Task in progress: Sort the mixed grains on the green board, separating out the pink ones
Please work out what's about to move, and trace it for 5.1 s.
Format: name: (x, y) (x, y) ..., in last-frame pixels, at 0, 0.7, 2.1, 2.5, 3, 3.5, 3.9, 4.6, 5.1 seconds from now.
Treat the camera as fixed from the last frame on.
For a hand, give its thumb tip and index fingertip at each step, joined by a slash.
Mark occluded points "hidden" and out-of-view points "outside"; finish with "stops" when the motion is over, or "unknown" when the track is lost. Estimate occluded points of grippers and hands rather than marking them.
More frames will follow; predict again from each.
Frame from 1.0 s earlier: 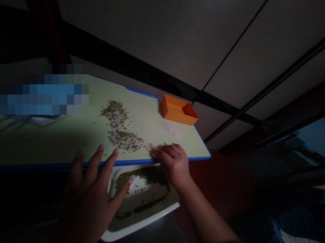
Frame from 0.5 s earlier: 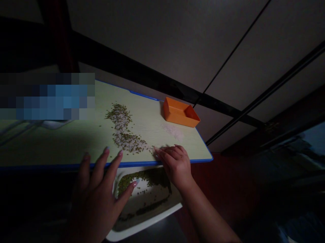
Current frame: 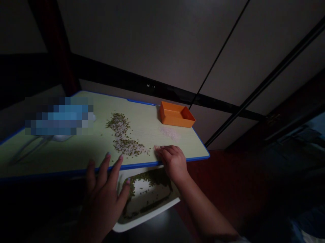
clear pinkish plastic scraper: (158, 152) (184, 172) (169, 181) (172, 173) (174, 142) (158, 152) (157, 150) (155, 147) (155, 147)
left hand: (126, 180)/(123, 159) (123, 176)/(125, 157) (142, 181)/(136, 160) (143, 180)/(133, 160) (135, 184)/(124, 164) (141, 184)/(133, 164) (135, 174)/(133, 157) (141, 181)/(135, 161) (137, 179)/(124, 163)
right hand: (159, 153)/(158, 152) (189, 164)/(185, 168) (175, 178)/(173, 178) (176, 165)/(174, 168) (180, 141)/(175, 144) (158, 150)/(160, 152) (157, 151)/(161, 154) (159, 150)/(154, 145) (162, 149)/(159, 146)

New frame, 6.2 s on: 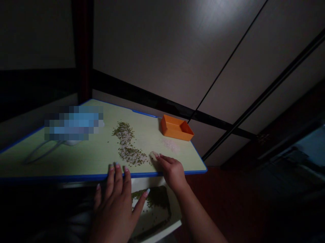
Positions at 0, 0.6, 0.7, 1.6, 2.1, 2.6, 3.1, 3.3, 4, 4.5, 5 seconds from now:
clear pinkish plastic scraper: (154, 157) (154, 154) (154, 153) (166, 145) (146, 165) (146, 164) (160, 156) (163, 151) (156, 159) (168, 151) (165, 154)
right hand: (162, 164)/(155, 156) (162, 163)/(156, 158) (161, 163)/(157, 156) (167, 157)/(167, 147) (158, 173)/(149, 164) (156, 172)/(149, 170) (168, 160)/(163, 158) (169, 156)/(167, 155) (161, 161)/(157, 161) (175, 156)/(173, 149) (173, 160)/(168, 151)

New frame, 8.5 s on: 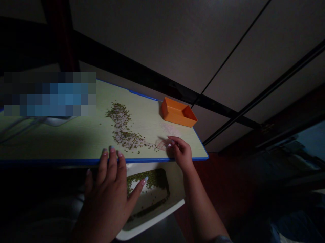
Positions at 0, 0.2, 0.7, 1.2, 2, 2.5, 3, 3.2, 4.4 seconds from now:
clear pinkish plastic scraper: (162, 143) (163, 142) (161, 143) (162, 145) (162, 144) (160, 146) (157, 148) stops
right hand: (172, 143)/(167, 138) (172, 142)/(168, 137) (171, 143)/(165, 139) (171, 143)/(166, 140) (172, 145)/(167, 139) (170, 146)/(164, 142) (170, 149)/(162, 142) (170, 151)/(160, 143) (169, 154)/(158, 145)

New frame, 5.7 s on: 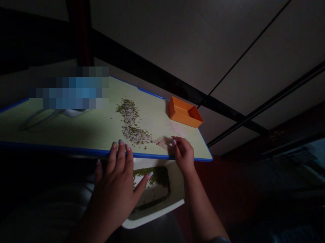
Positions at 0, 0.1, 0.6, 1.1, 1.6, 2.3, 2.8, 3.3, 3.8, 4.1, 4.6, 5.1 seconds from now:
clear pinkish plastic scraper: (166, 142) (168, 142) (172, 140) (173, 139) (171, 139) (170, 140) (169, 141) (168, 140) (162, 142) (159, 144) (167, 140) (170, 139)
right hand: (176, 143)/(172, 139) (176, 144)/(173, 138) (180, 143)/(177, 138) (180, 141)/(178, 137) (180, 141)/(177, 138) (179, 143)/(175, 139) (179, 144)/(175, 141) (177, 144)/(174, 141) (168, 147)/(166, 147) (166, 149)/(165, 148) (174, 145)/(172, 146) (176, 143)/(174, 144)

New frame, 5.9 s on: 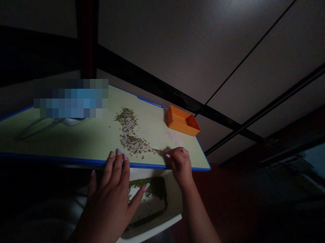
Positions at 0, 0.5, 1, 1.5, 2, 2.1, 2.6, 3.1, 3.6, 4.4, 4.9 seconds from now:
clear pinkish plastic scraper: (160, 151) (167, 150) (166, 152) (164, 154) (165, 154) (165, 154) (164, 154) (164, 154) (164, 154) (164, 155) (159, 157)
left hand: (143, 185)/(127, 159) (144, 184)/(128, 159) (144, 185)/(127, 159) (145, 185)/(128, 159) (144, 186)/(127, 159) (145, 186)/(127, 159) (144, 186)/(137, 158) (143, 189)/(139, 162) (141, 191)/(134, 166) stops
right hand: (170, 156)/(166, 158) (176, 154)/(171, 153) (176, 156)/(169, 152) (176, 157)/(168, 154) (175, 157)/(168, 153) (175, 157)/(168, 153) (175, 158)/(167, 153) (175, 158)/(168, 153) (174, 158)/(167, 154) (173, 157)/(167, 154) (171, 155)/(166, 151)

